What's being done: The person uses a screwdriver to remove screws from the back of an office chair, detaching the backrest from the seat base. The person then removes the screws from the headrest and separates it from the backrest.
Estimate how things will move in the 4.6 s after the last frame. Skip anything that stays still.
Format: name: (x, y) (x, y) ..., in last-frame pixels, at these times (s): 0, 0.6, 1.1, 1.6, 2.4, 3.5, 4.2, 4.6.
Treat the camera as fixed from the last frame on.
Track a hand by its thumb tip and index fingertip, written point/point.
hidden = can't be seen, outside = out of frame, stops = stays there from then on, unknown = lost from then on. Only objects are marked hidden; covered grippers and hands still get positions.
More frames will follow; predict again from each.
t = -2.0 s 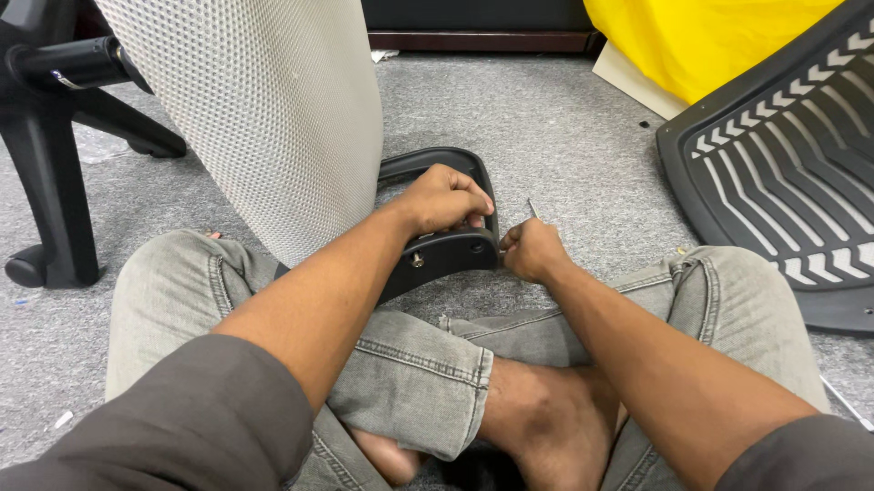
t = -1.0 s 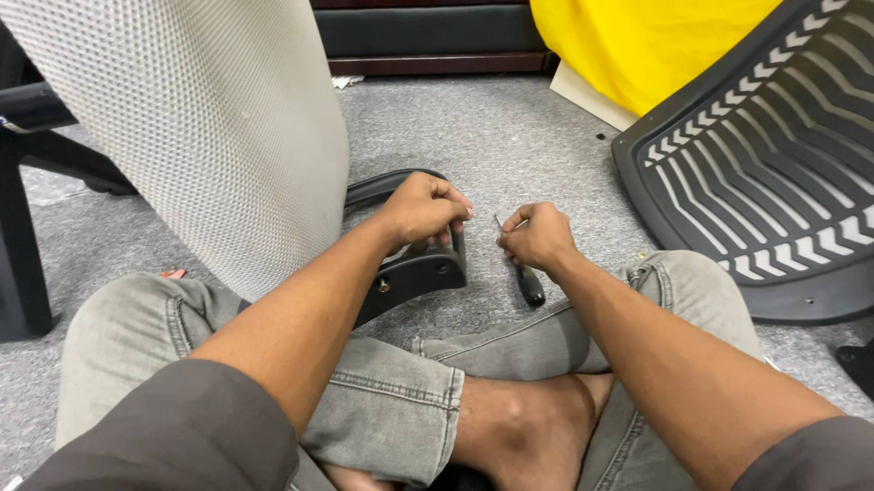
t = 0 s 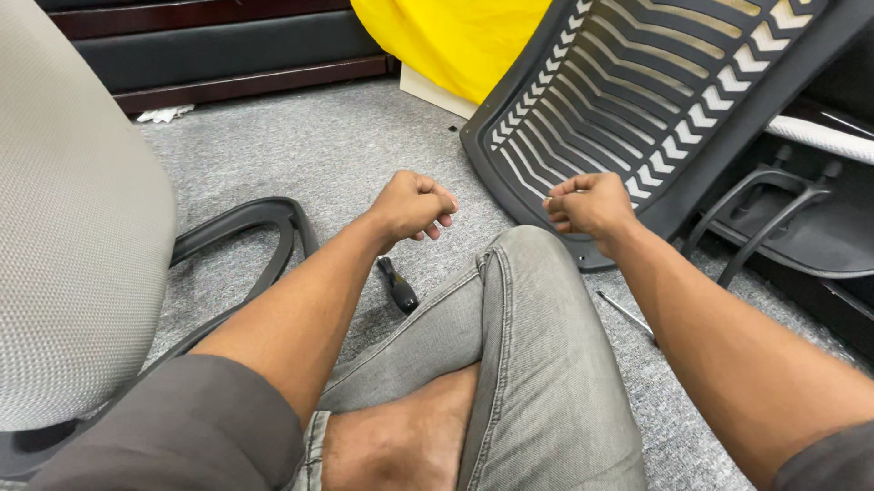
left hand: (451, 204)/(453, 209) (463, 220)/(469, 223) (429, 208)/(434, 211) (367, 214)/(377, 218) (292, 274)/(289, 272) (273, 265)/(270, 285) (266, 254)/(277, 278) (270, 250)/(281, 275)
right hand: (549, 205)/(553, 200) (583, 261)/(588, 257) (563, 230)/(562, 225) (486, 209)/(484, 205) (334, 247)/(335, 241) (238, 326)/(257, 325) (283, 360)/(278, 347) (286, 398)/(276, 398)

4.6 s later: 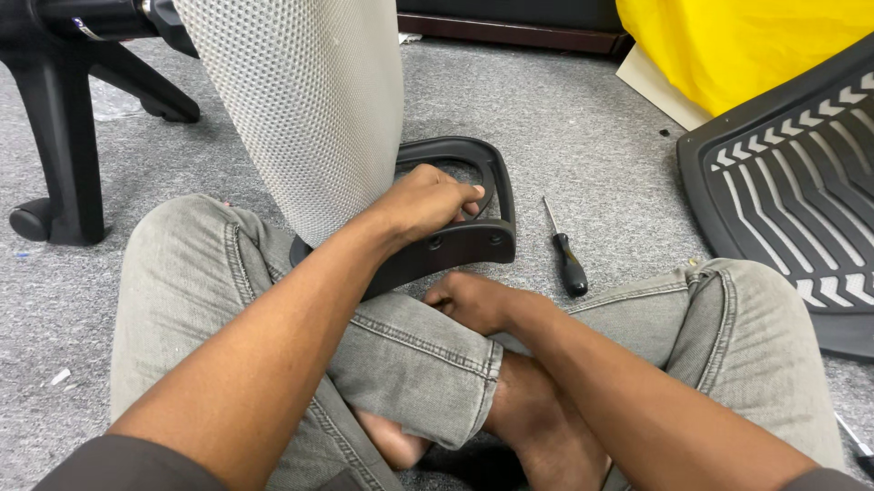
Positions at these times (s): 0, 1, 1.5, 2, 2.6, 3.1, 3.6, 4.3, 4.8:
small metal screw: hidden hidden hidden hidden (459, 319) (550, 262) (689, 233) hidden hidden
left hand: (477, 190)/(471, 215) (473, 192)/(467, 217) (474, 194)/(469, 219) (475, 193)/(469, 217) (478, 207)/(466, 224) (542, 189)/(523, 206) (607, 210)/(591, 219) (678, 228)/(665, 237) (670, 243)/(657, 253)
right hand: (435, 324)/(424, 321) (430, 329)/(422, 320) (430, 328)/(420, 320) (427, 300)/(414, 302) (471, 323)/(457, 313) (555, 275)/(535, 259) (679, 240)/(685, 231) (804, 292)/(811, 288) (773, 322)/(784, 323)

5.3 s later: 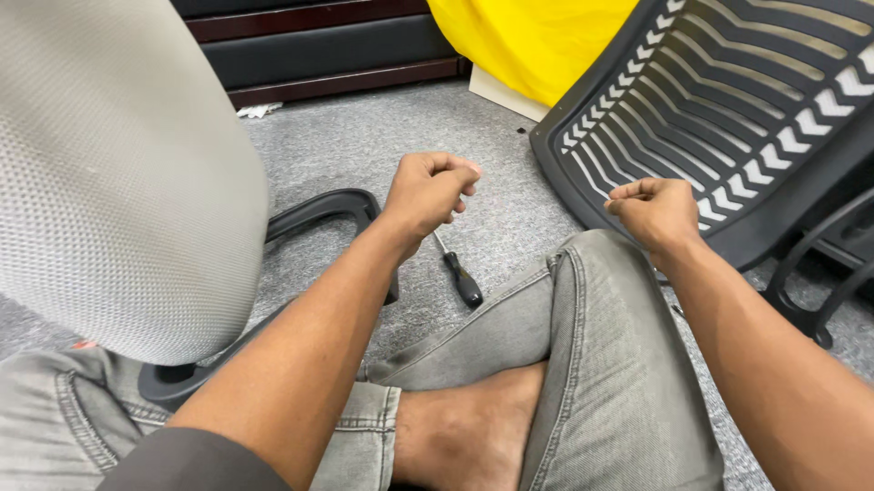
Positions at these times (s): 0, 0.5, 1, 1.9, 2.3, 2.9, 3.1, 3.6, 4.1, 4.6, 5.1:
small metal screw: hidden hidden hidden outside outside outside outside outside outside (348, 35) (414, 129)
left hand: (473, 173)/(479, 179) (361, 74)/(375, 100) outside outside outside outside outside outside outside (305, 30)/(324, 38) (378, 130)/(381, 133)
right hand: (611, 208)/(616, 201) (496, 145)/(496, 138) (340, 51)/(343, 39) outside outside outside outside outside outside (346, 56)/(354, 18) (405, 134)/(425, 139)

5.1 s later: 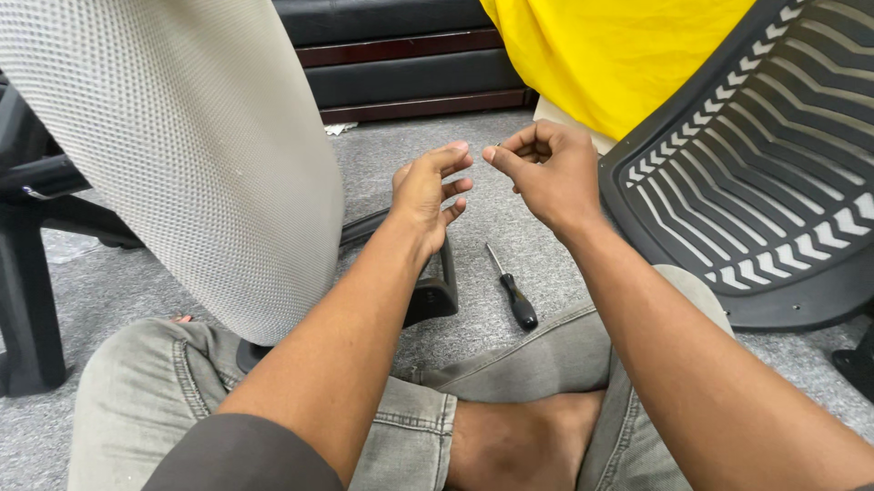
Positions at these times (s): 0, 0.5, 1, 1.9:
small metal screw: (497, 147) (548, 173) (650, 191) hidden
left hand: (463, 146)/(462, 149) (498, 175)/(499, 170) (541, 193)/(541, 188) (572, 220)/(575, 217)
right hand: (488, 151)/(506, 157) (545, 180)/(555, 176) (649, 199)/(658, 191) (706, 300)/(713, 296)

